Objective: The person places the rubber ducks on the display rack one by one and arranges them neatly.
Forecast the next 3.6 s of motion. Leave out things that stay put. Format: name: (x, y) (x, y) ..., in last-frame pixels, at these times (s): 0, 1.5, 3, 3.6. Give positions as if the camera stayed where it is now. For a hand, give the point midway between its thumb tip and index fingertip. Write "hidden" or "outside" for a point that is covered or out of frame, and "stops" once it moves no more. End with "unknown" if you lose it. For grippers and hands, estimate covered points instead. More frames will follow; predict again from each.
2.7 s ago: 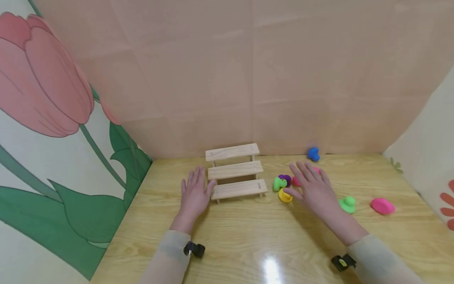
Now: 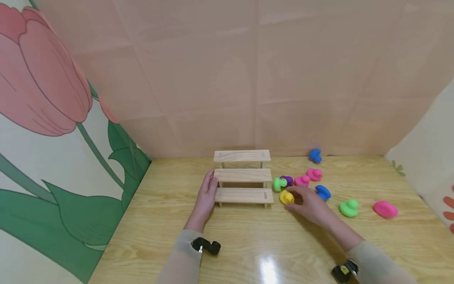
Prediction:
yellow rubber duck: (287, 197) (280, 175) (237, 156) (230, 154)
right hand: (294, 198) (287, 175) (244, 156) (237, 153)

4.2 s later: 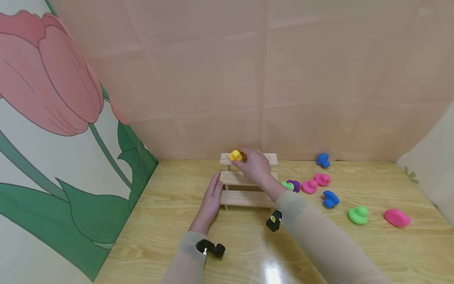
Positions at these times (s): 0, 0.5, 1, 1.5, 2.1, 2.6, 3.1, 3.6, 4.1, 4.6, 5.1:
right hand: (243, 156) (243, 156) (243, 156) (249, 156) (277, 163) (294, 170) (294, 177) (291, 182) (291, 185) (291, 186) (294, 183)

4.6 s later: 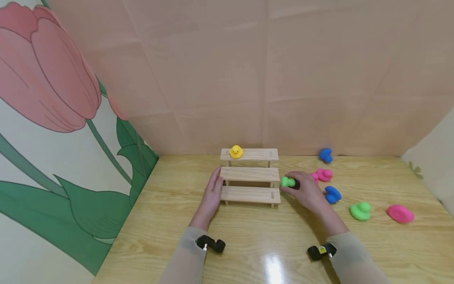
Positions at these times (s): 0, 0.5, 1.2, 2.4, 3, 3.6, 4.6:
green rubber duck: (287, 182) (291, 180) (296, 172) (297, 167) (290, 159) (273, 151) (254, 152)
right hand: (292, 182) (296, 179) (299, 171) (299, 164) (293, 156) (280, 151) (261, 152)

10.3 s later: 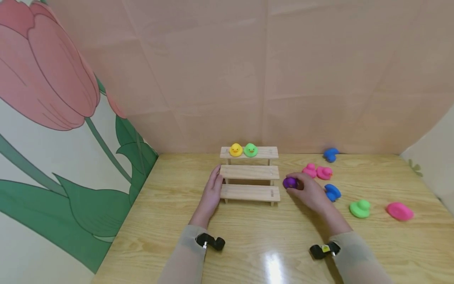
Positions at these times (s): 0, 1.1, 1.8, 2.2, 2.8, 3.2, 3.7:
purple rubber duck: (290, 183) (294, 172) (280, 156) (272, 151) (268, 150) stops
right hand: (296, 182) (302, 171) (289, 156) (280, 151) (275, 149) stops

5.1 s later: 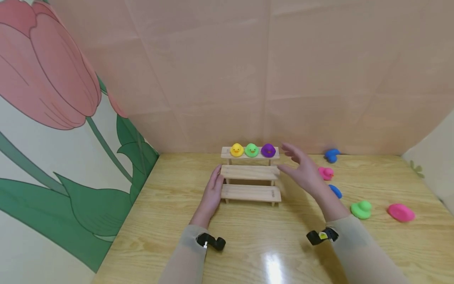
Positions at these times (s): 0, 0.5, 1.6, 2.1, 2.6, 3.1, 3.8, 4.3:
blue rubber duck: (336, 192) (336, 192) (336, 192) (333, 193) (331, 193) (330, 194) (318, 185) (300, 183)
right hand: (288, 154) (307, 169) (336, 190) (335, 193) (337, 193) (338, 193) (325, 184) (305, 183)

